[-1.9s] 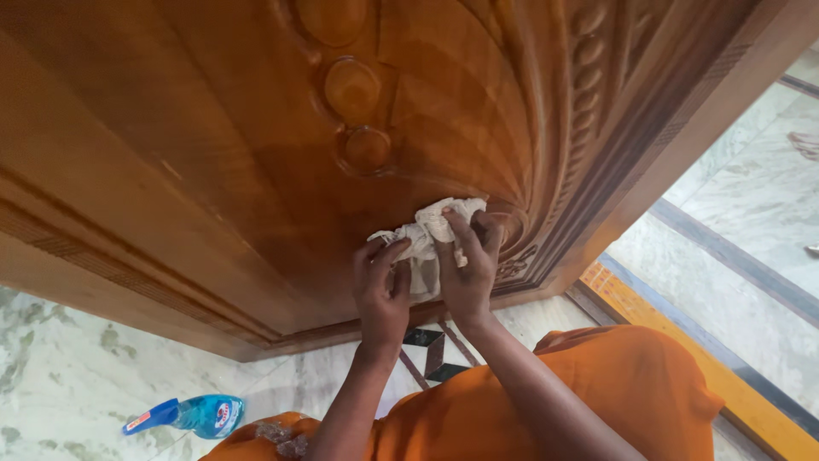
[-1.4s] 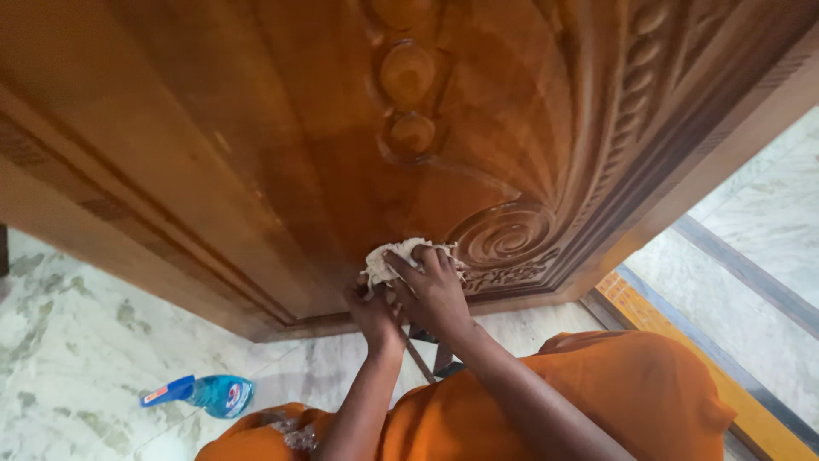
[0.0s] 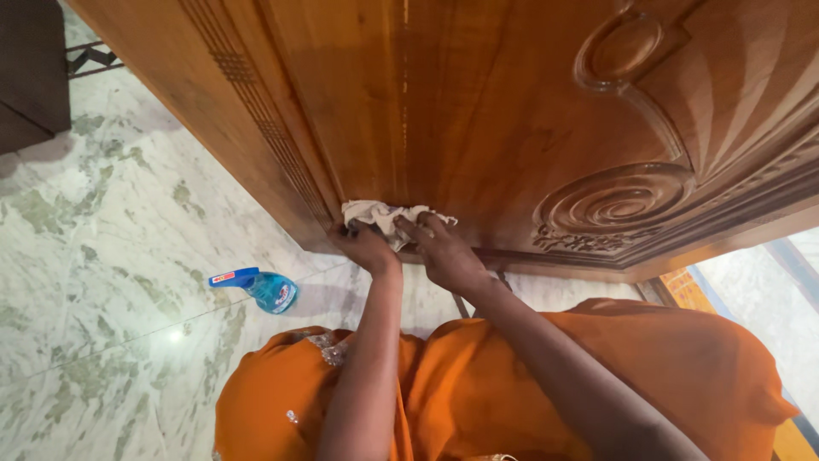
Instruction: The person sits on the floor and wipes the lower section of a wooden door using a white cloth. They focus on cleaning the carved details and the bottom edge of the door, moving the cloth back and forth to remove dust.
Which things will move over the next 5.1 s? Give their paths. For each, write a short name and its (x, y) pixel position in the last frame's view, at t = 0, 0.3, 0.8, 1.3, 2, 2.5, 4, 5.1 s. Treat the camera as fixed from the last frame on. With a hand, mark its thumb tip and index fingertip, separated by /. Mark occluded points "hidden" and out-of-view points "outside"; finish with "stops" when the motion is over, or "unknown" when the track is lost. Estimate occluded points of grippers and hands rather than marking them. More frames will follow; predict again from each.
white cleaning cloth: (389, 220) (366, 221) (388, 227) (428, 248) (502, 259) (559, 258) (599, 246) (642, 244)
left hand: (354, 221)/(342, 216) (339, 226)/(331, 229) (361, 233)/(350, 227) (409, 243)/(402, 239) (490, 266)/(485, 264) (547, 265)/(544, 267) (579, 254)/(582, 260) (633, 249)/(636, 242)
right hand: (428, 250)/(400, 221) (423, 258)/(377, 228) (429, 264)/(395, 232) (460, 286)/(439, 255) (503, 272)/(518, 256) (566, 265)/(583, 252) (600, 255)/(615, 242) (638, 256)/(642, 253)

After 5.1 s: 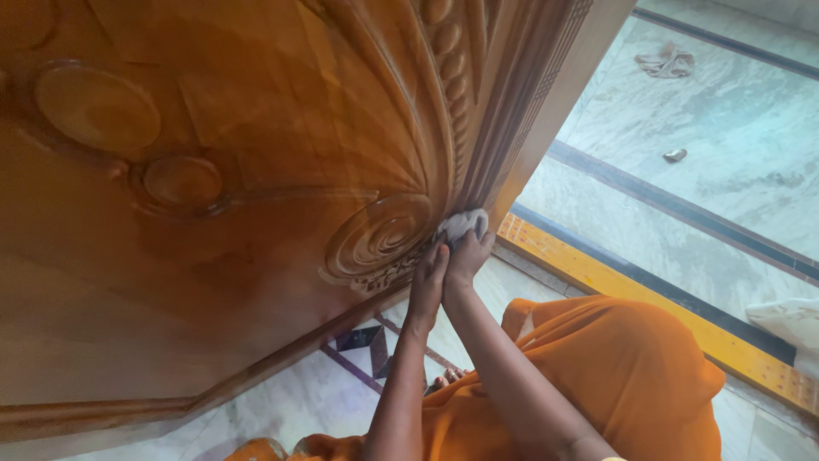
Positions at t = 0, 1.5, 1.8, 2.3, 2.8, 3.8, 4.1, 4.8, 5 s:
white cleaning cloth: (462, 227) (480, 184) (482, 174) (471, 197) (488, 184) (451, 200) (465, 194) (533, 150) (533, 165)
left hand: (444, 248)/(451, 233) (468, 219)/(463, 188) (459, 214)/(465, 185) (456, 228)/(453, 204) (469, 229)/(466, 194) (443, 237)/(433, 203) (465, 235)/(444, 199) (515, 190)/(508, 152) (510, 202)/(514, 164)
right hand: (472, 232)/(474, 226) (484, 194)/(500, 172) (490, 191)/(509, 162) (474, 212)/(486, 191) (488, 203)/(494, 172) (446, 212)/(456, 192) (469, 213)/(472, 183) (541, 167)/(550, 142) (534, 182)/(544, 157)

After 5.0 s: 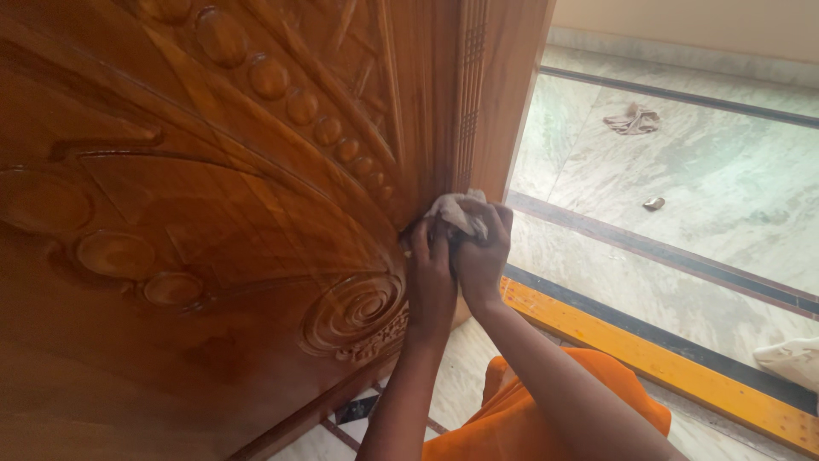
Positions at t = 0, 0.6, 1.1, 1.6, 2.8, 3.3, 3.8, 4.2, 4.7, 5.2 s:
white cleaning cloth: (456, 214) (467, 190) (463, 217) (461, 240) (478, 230) (478, 252) (474, 266) (463, 274) (457, 290) (452, 293)
left hand: (445, 245)/(440, 214) (460, 224)/(451, 188) (460, 250)/(449, 214) (454, 272)/(447, 243) (463, 255)/(470, 231) (461, 277)/(466, 255) (459, 288)/(464, 270) (450, 295)/(455, 276) (446, 306)/(450, 290) (441, 308)/(446, 294)
right hand: (459, 227)/(461, 207) (472, 204)/(475, 183) (465, 224)/(467, 213) (464, 247)/(470, 234) (488, 231)/(492, 217) (487, 251)/(489, 243) (485, 267)/(485, 257) (472, 275)/(470, 268) (465, 290)/(460, 283) (463, 290)/(457, 285)

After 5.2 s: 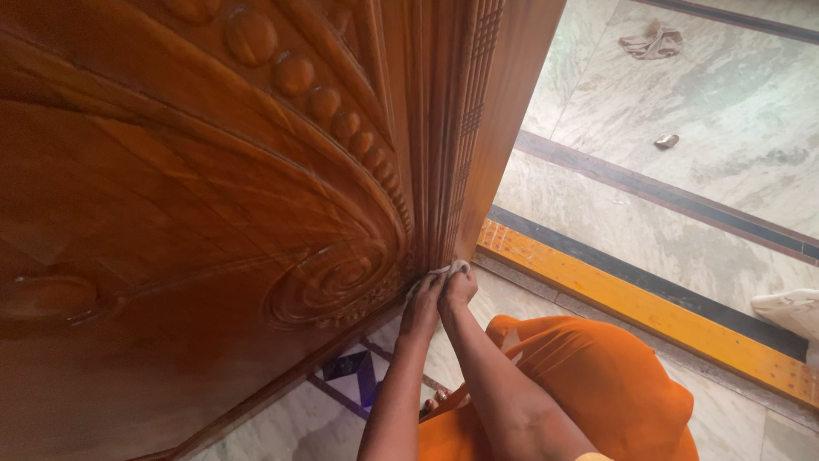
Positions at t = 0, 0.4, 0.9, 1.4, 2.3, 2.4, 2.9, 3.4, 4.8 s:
white cleaning cloth: (449, 269) (464, 262) (460, 275) (424, 296) (424, 286) (427, 283) (419, 277) (412, 263) (337, 289)
left hand: (438, 288)/(444, 272) (451, 278)/(456, 266) (453, 291)/(456, 275) (420, 311)/(427, 290) (414, 310)/(415, 286) (413, 311)/(415, 291) (427, 315)/(406, 286) (397, 309)/(393, 270) (333, 349)/(321, 311)
right hand: (461, 265)/(455, 259) (471, 262)/(477, 246) (464, 272)/(461, 262) (424, 293)/(417, 285) (427, 267)/(418, 261) (425, 268)/(418, 264) (423, 255)/(421, 250) (418, 247)/(412, 227) (338, 307)/(326, 286)

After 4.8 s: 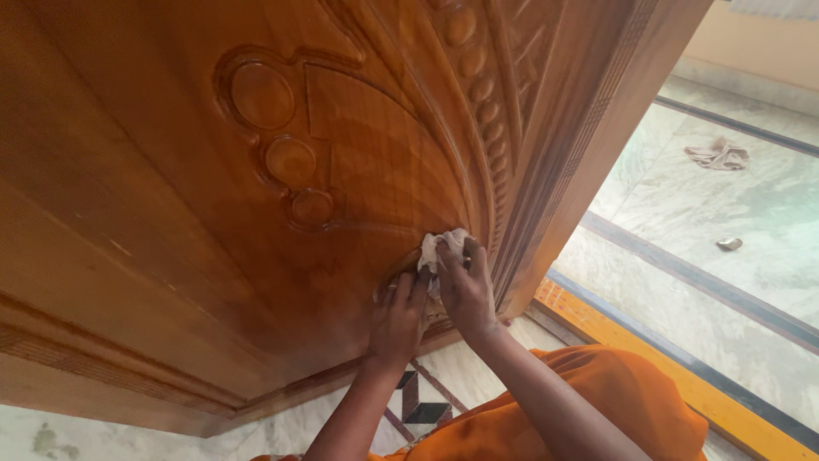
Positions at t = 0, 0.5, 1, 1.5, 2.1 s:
white cleaning cloth: (442, 252) (421, 252) (416, 260) (403, 257) (459, 262)
left hand: (424, 301)/(425, 267) (418, 295)/(413, 275) (408, 303)/(405, 279) (408, 298)/(403, 276) (447, 287)/(451, 261)
right hand: (441, 264)/(440, 243) (431, 269)/(414, 246) (418, 275)/(413, 256) (414, 277)/(402, 254) (479, 261)/(488, 247)

